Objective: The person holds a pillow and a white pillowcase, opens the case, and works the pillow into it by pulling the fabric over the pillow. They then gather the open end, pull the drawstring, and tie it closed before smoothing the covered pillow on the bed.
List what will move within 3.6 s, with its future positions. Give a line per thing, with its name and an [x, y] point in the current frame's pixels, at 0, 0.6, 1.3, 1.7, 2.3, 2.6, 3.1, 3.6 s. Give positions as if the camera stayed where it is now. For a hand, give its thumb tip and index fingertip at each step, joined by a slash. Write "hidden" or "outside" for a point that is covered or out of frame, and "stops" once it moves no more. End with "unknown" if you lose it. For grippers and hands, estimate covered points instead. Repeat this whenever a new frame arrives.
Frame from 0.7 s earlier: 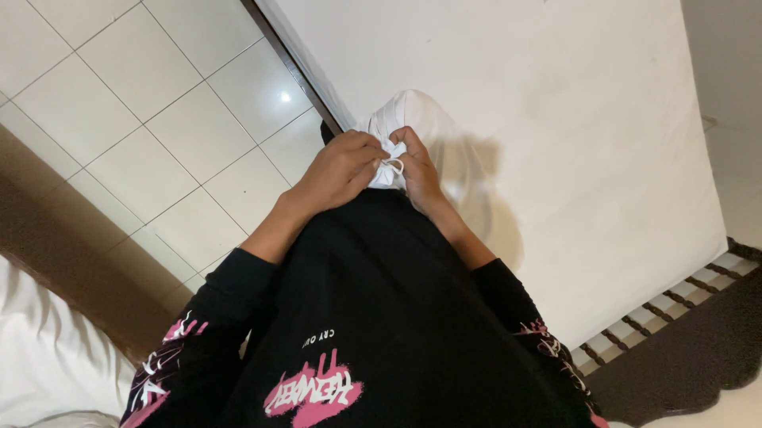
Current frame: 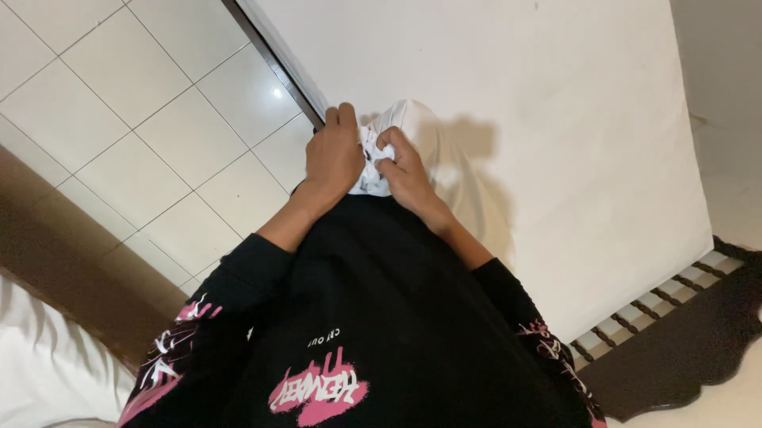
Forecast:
bolster pillow in white drawstring pillowcase: [431, 172] [442, 167] [401, 133] [410, 155] [433, 144] [429, 138] [445, 154] [440, 163]
left hand: [358, 143]/[350, 125] [379, 126]/[374, 113] [281, 29]/[278, 19] [354, 62]/[332, 50] [341, 21]/[330, 9] [384, 30]/outside [391, 24]/[353, 1] [388, 53]/[352, 27]
right hand: [381, 162]/[380, 149] [399, 133]/[397, 119] [417, 134]/[422, 122] [429, 220]/[431, 218] [446, 258]/[446, 256] [503, 273]/[499, 276] [541, 276]/[529, 288] [519, 250]/[513, 266]

